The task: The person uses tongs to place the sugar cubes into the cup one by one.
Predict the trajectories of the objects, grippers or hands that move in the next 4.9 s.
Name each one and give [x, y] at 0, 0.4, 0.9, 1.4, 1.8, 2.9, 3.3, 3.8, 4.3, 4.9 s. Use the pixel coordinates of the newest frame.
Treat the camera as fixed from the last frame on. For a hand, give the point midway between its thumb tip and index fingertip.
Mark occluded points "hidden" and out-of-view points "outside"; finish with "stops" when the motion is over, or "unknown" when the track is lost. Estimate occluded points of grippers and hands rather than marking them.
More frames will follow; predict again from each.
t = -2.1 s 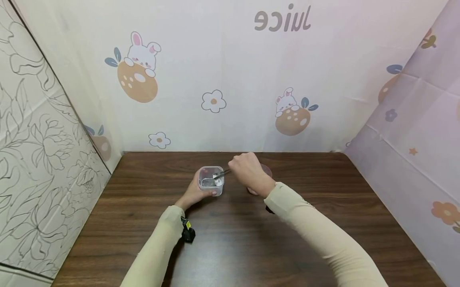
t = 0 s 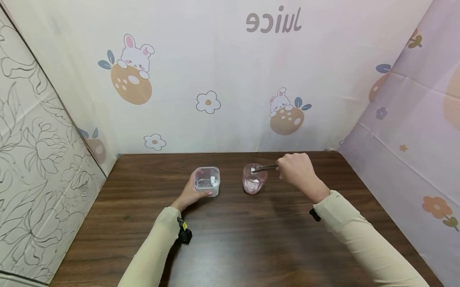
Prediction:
metal tongs: [266, 168] [263, 172] [263, 173] [262, 171] [262, 166] [222, 169] [218, 174] [214, 178] stops
white sugar cube: [253, 169] [252, 174] [251, 177] [252, 179] [252, 179] hidden hidden hidden hidden hidden
right hand: [289, 171] [286, 174] [283, 176] [285, 174] [286, 169] [248, 169] [239, 169] [232, 171] stops

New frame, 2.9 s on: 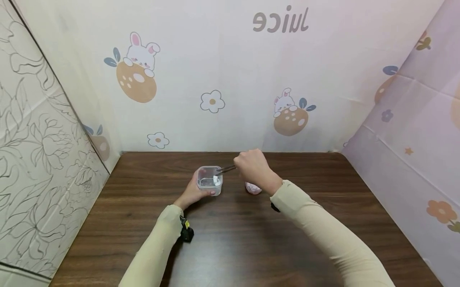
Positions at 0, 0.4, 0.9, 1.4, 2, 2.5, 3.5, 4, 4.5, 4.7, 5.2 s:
metal tongs: [226, 169] [222, 174] [218, 177] [216, 178] [216, 178] [215, 177] [224, 171] [235, 165] [252, 160] [258, 160] [268, 163]
white sugar cube: [215, 180] hidden hidden hidden hidden hidden [214, 174] [221, 168] [237, 162] [243, 162] [252, 165]
right hand: [252, 169] [242, 169] [235, 171] [232, 171] [232, 171] [232, 170] [250, 167] [263, 166] [279, 163] [286, 163] [293, 166]

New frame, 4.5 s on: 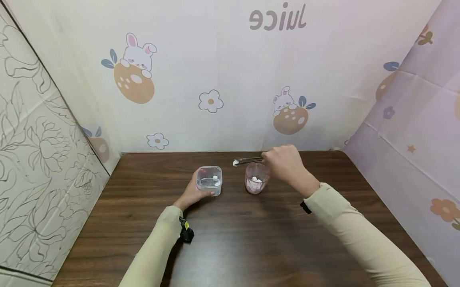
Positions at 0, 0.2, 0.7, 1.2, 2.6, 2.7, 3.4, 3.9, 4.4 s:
metal tongs: [250, 160] [257, 159] [267, 163] [269, 170] [265, 173] [266, 173] [263, 163] [238, 165] [222, 169]
white sugar cube: [236, 163] [241, 162] [251, 165] [254, 172] [251, 177] stops
right hand: [278, 163] [285, 162] [292, 166] [292, 173] [287, 175] [288, 175] [286, 167] [263, 166] [246, 168]

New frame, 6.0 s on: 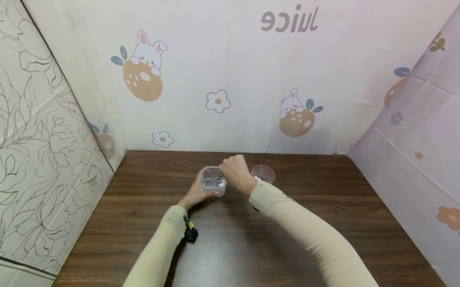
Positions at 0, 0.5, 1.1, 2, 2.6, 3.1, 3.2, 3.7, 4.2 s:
metal tongs: [221, 177] [222, 174] [234, 169] [257, 163] [278, 163] [275, 171] [274, 173] [272, 174] [270, 173]
white sugar cube: hidden [218, 177] [221, 172] [242, 166] [261, 166] [263, 174] stops
right hand: [236, 171] [241, 169] [257, 172] [285, 169] [304, 170] [303, 177] [302, 177] [298, 176] [296, 178]

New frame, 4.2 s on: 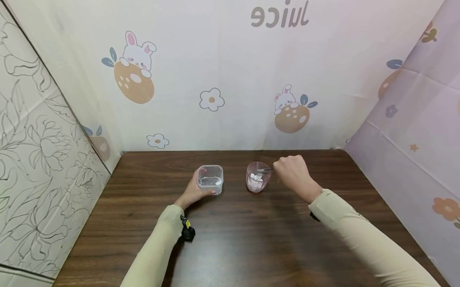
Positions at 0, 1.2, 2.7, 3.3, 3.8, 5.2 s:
metal tongs: [265, 171] [238, 163] [216, 181] hidden hidden [223, 168]
white sugar cube: [218, 183] [218, 183] hidden hidden hidden [213, 171]
right hand: [291, 175] [266, 163] [230, 170] [226, 168] [225, 170] [247, 166]

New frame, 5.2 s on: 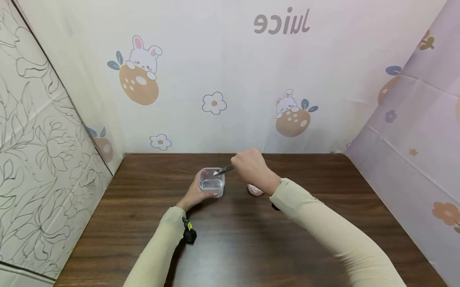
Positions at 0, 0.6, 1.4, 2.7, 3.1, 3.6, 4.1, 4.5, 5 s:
metal tongs: [226, 170] [245, 163] [273, 169] [265, 178] [267, 175] [269, 173] [263, 189] [256, 199] [251, 204]
white sugar cube: [216, 173] [233, 166] [259, 171] [255, 179] [255, 180] hidden hidden hidden hidden
right hand: [249, 168] [272, 164] [297, 173] [286, 182] [290, 178] [292, 176] [283, 192] [277, 201] [270, 206]

